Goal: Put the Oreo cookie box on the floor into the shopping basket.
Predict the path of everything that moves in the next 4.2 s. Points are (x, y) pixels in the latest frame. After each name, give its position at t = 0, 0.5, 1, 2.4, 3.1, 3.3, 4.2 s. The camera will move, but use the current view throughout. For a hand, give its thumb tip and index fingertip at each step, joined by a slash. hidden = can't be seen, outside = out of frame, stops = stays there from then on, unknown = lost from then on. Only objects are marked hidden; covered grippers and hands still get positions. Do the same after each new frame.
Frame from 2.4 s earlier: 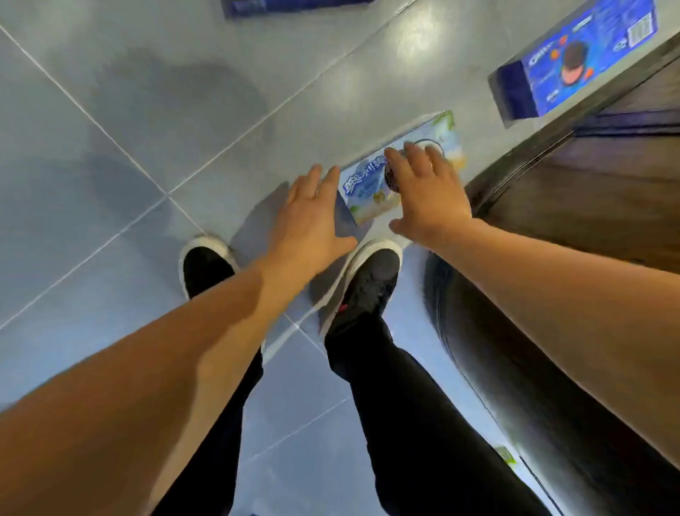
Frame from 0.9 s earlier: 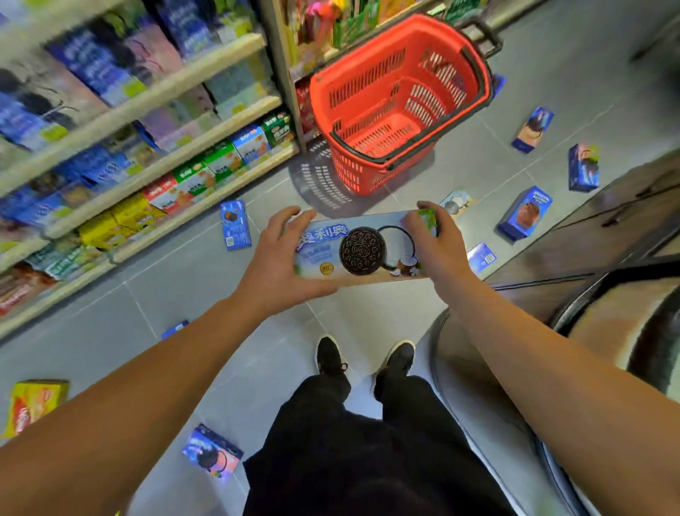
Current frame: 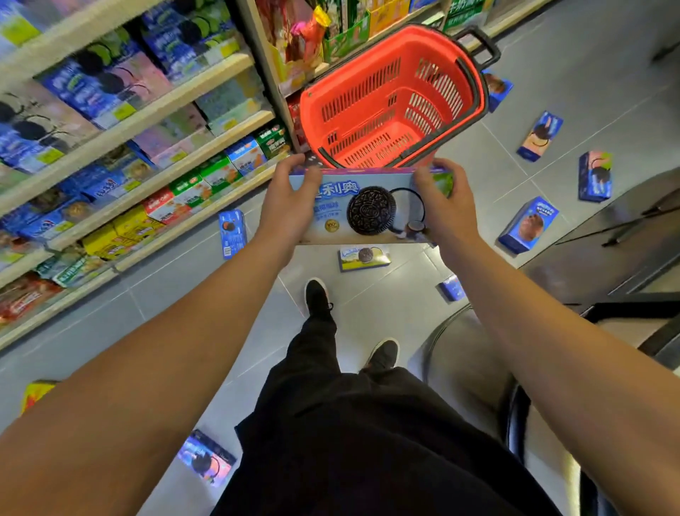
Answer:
light blue coconut Oreo box: (372, 207) (429, 122) (524, 56) (415, 101) (408, 123) (414, 121) (414, 121)
left hand: (317, 164)/(310, 155) (391, 68)/(382, 59) (495, 14)/(473, 5) (407, 103)/(404, 85) (404, 127)/(400, 112) (411, 116)/(404, 107) (434, 144)/(422, 129)
right hand: (415, 165)/(424, 162) (481, 106)/(498, 100) (579, 34)/(595, 31) (424, 122)/(432, 116) (409, 139)/(422, 135) (417, 126)/(425, 121) (452, 169)/(460, 139)

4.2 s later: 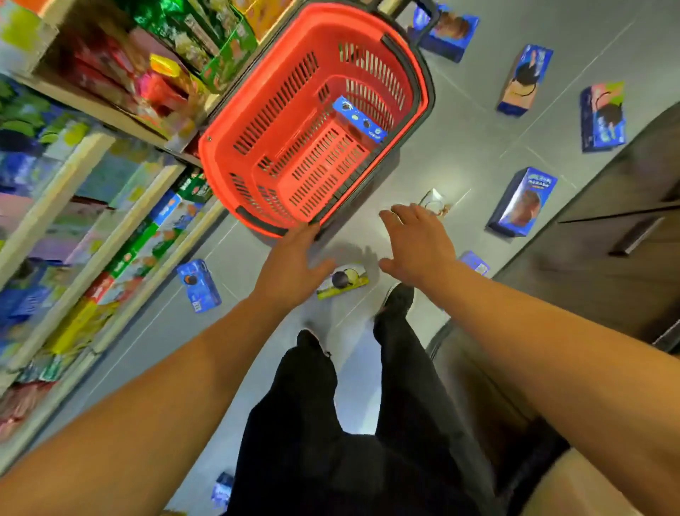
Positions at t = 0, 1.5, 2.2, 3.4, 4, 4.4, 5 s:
green and white Oreo box: (342, 281) (340, 283) (323, 306) (239, 176) (280, 106) (305, 126) (342, 137)
left hand: (335, 263)/(323, 227) (334, 304)/(322, 274) (310, 335)/(302, 289) (145, 101)/(170, 110) (244, 56)/(241, 53) (279, 105)/(278, 84) (326, 133)/(320, 112)
right hand: (379, 261)/(384, 211) (351, 294)/(343, 266) (347, 323)/(335, 284) (287, 123)/(298, 131) (309, 76)/(344, 79) (323, 132)/(349, 131) (351, 150)/(366, 146)

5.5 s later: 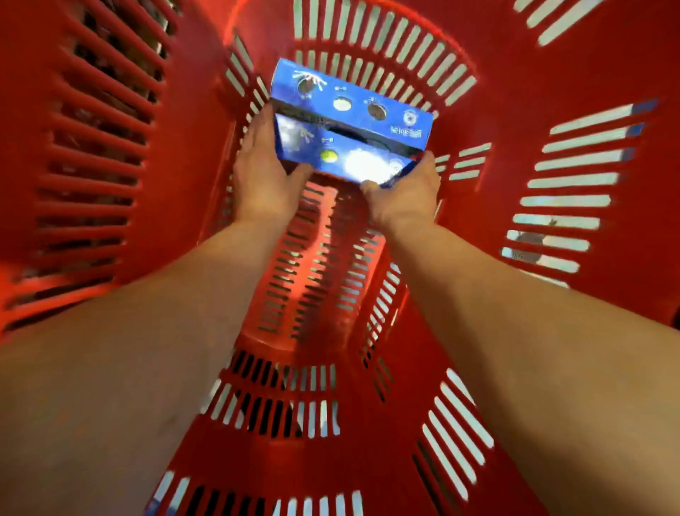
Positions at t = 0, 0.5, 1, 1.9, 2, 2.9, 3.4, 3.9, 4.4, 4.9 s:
light blue coconut Oreo box: (525, 258) (525, 258) (525, 258) (525, 258) (525, 258) (528, 246) outside hidden hidden hidden

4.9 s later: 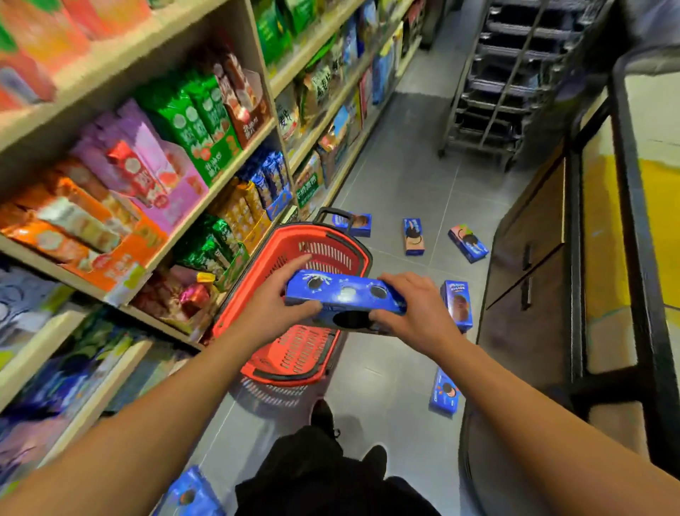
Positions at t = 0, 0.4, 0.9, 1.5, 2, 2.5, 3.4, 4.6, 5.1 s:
light blue coconut Oreo box: (345, 301) (267, 319) (204, 315) (263, 282) (292, 296) (308, 308) (311, 299) stops
left hand: (321, 304)/(313, 258) (231, 321)/(223, 290) (166, 310)/(153, 280) (241, 282)/(232, 269) (275, 290)/(268, 277) (297, 305)/(289, 294) (305, 280)/(301, 270) (377, 363)/(386, 325) (425, 332)/(424, 305)
right hand: (370, 312)/(377, 280) (290, 330)/(311, 283) (221, 315)/(256, 283) (277, 280)/(300, 267) (303, 296)/(323, 291) (317, 311)/(330, 305) (303, 298)/(322, 286) (417, 422)/(468, 401) (451, 371)/(485, 355)

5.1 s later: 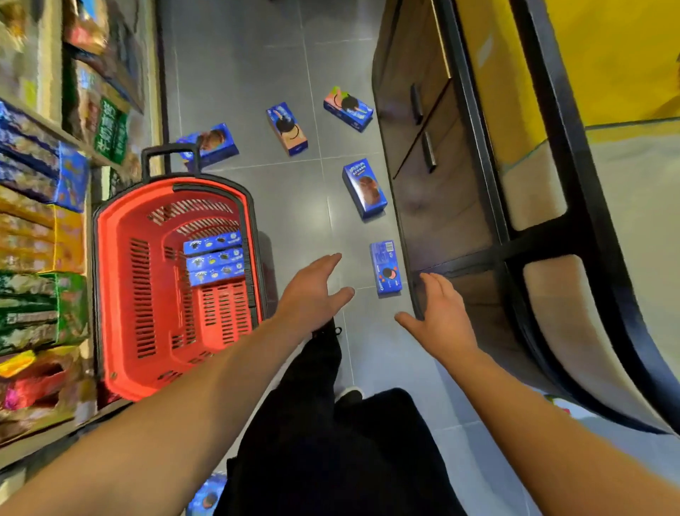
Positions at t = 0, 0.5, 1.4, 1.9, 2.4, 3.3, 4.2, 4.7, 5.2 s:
blue strawberry Oreo box: (386, 267) (386, 267) (383, 261) (351, 243) (331, 199) (299, 420) (35, 501) (118, 331) (194, 305)
left hand: (352, 287)/(338, 250) (354, 254)/(342, 239) (377, 282)/(372, 278) (345, 269)/(345, 266) (302, 187)/(273, 175) (226, 455)/(186, 431) outside (62, 346)/(43, 327) (167, 313)/(149, 300)
right hand: (397, 311)/(423, 271) (385, 277)/(401, 259) (387, 283)/(386, 282) (354, 259)/(358, 263) (357, 220)/(357, 192) (342, 407)/(357, 331) (58, 485)/(82, 411) (148, 324)/(156, 295) (211, 302)/(231, 281)

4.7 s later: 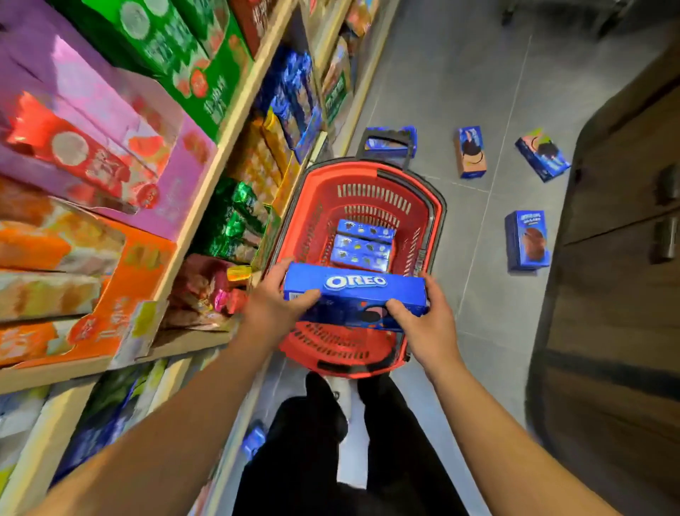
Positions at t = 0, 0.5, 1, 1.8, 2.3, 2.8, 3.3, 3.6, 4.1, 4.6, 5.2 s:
blue strawberry Oreo box: (356, 296) (351, 286) (351, 276) (356, 274) (356, 274) (356, 274) (356, 274) hidden hidden hidden hidden
left hand: (322, 290)/(295, 261) (328, 283)/(315, 263) (338, 278)/(326, 262) (353, 275)/(342, 262) (373, 281)/(360, 256) (526, 370)/(513, 313) (655, 283)/(633, 233) (677, 179)/(657, 140) outside/(665, 106) (573, 183)/(559, 168) (527, 232)/(533, 216)
right hand: (389, 303)/(402, 280) (369, 291)/(390, 279) (361, 283)/(379, 273) (360, 289)/(377, 272) (430, 317)/(464, 289) (596, 403)/(647, 365) outside outside outside (579, 215)/(600, 213) (514, 251)/(546, 248)

